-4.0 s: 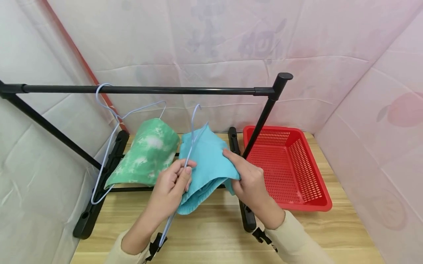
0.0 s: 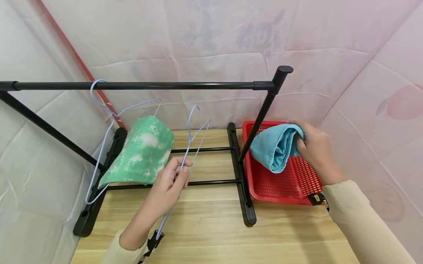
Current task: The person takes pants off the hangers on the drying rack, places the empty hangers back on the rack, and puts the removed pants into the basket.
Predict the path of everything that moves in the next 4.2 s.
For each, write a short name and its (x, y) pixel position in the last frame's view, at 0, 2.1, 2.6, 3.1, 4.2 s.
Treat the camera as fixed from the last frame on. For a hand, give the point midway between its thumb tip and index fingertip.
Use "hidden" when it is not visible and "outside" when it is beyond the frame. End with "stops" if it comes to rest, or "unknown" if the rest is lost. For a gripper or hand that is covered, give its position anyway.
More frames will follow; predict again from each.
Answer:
turquoise blue pants: (275, 147) (277, 167) (276, 166) (283, 160) (282, 145)
right hand: (305, 127) (308, 162) (296, 165) (306, 149) (304, 119)

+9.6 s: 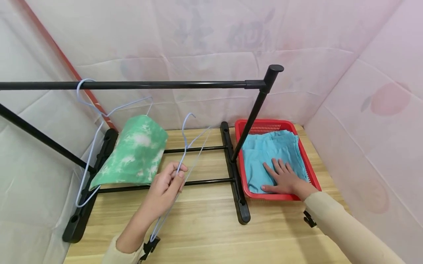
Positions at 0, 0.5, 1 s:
turquoise blue pants: (272, 156) (271, 156) (270, 170)
right hand: (271, 177) (270, 177) (261, 160)

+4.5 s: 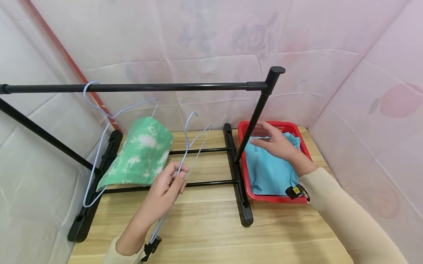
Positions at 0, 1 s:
right hand: (258, 132) (258, 119)

